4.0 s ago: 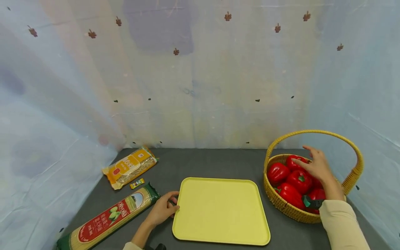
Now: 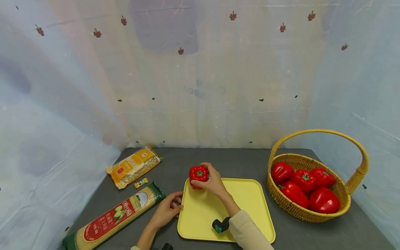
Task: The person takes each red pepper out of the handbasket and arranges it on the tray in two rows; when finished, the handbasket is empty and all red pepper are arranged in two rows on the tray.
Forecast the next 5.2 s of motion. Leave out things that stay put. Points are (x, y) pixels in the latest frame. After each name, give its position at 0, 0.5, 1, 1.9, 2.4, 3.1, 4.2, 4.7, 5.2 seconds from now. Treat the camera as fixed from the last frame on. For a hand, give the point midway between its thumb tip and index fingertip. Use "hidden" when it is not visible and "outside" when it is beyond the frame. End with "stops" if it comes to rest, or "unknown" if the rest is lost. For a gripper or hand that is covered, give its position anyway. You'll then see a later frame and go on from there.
right hand: (194, 173) (192, 173) (193, 175) (195, 175) (199, 174) (248, 171) (282, 156) (284, 160) (282, 166)

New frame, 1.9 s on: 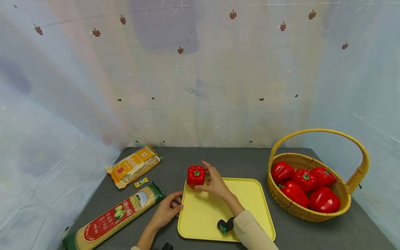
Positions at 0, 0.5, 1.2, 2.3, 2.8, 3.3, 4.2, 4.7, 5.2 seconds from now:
red bell pepper: (282, 172) (282, 172) (282, 172) (282, 172) (282, 172) (281, 171) (283, 168) (287, 160) (289, 159)
right hand: (196, 175) (199, 174) (248, 171) (283, 156) (284, 159) (282, 166) (281, 166) (285, 158) (286, 156)

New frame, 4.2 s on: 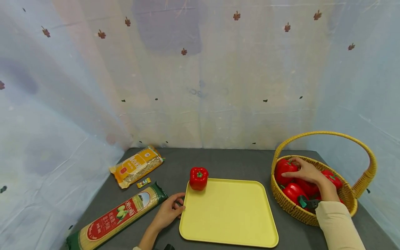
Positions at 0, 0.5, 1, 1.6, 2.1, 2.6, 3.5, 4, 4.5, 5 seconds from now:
red bell pepper: (286, 171) (290, 163) (292, 161) (276, 170) (250, 171) (235, 174) (225, 179) stops
right hand: (285, 169) (289, 160) (290, 159) (272, 169) (246, 172) (231, 174) (221, 179) stops

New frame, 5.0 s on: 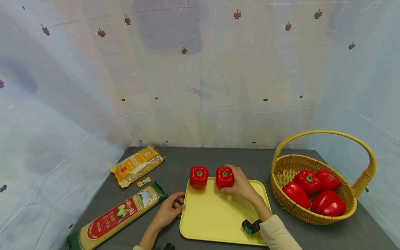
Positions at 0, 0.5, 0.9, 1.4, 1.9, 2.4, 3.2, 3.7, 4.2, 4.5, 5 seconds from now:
red bell pepper: (308, 181) (308, 181) (308, 181) (308, 181) (308, 181) (308, 181) (308, 181) (306, 180) (306, 180) (306, 175) (306, 168)
right hand: (220, 179) (221, 177) (225, 175) (249, 176) (288, 169) (303, 159) (301, 166) (297, 174) (300, 177) (300, 170) (305, 164)

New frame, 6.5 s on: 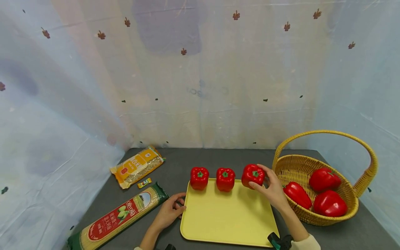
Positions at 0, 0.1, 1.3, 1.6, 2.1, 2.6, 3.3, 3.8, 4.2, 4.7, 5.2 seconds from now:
red bell pepper: (324, 180) (324, 180) (324, 180) (324, 180) (324, 180) (324, 180) (324, 180) (324, 180) (324, 180) (317, 181) (315, 181)
right hand: (252, 175) (252, 175) (255, 176) (254, 177) (254, 177) (260, 172) (309, 157) (324, 156) (325, 162) (319, 167) (319, 173)

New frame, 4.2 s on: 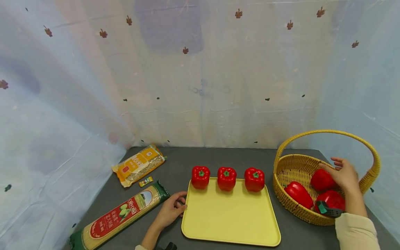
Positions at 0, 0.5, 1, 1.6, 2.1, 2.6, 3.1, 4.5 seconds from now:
red bell pepper: (323, 180) (319, 181) (317, 181) (315, 181) (317, 170) (302, 169) (254, 182) (202, 198)
right hand: (327, 161) (321, 166) (320, 173) (321, 177) (320, 169) (301, 169) (251, 181) (199, 200)

